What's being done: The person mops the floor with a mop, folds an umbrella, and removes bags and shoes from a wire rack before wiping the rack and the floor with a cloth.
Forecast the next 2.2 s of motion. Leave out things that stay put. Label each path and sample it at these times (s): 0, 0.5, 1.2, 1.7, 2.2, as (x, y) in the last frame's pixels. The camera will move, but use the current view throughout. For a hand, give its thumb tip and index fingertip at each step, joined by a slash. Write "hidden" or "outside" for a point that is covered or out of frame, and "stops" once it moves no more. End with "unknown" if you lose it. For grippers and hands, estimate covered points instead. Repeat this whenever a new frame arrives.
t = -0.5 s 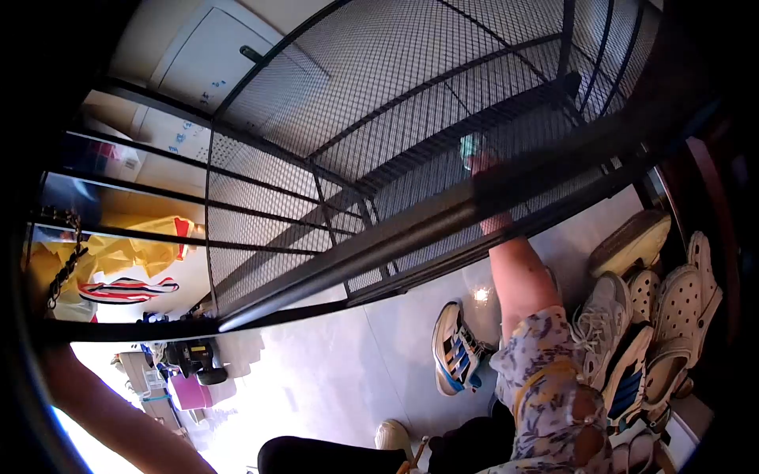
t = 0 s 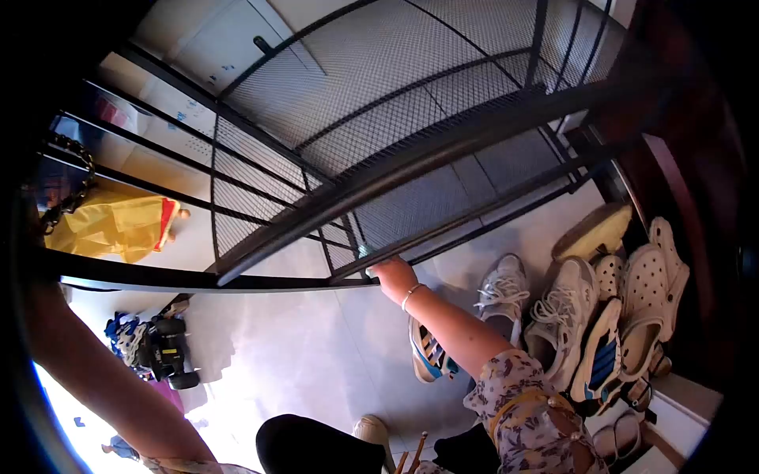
light green cloth: (368, 258) (534, 197) (464, 249) (318, 316) hidden
black wire shoe rack: (385, 166) (394, 164) (307, 208) (225, 268) hidden
right hand: (382, 270)/(375, 263) (538, 202)/(556, 193) (473, 238)/(490, 208) (327, 310)/(332, 275) unknown

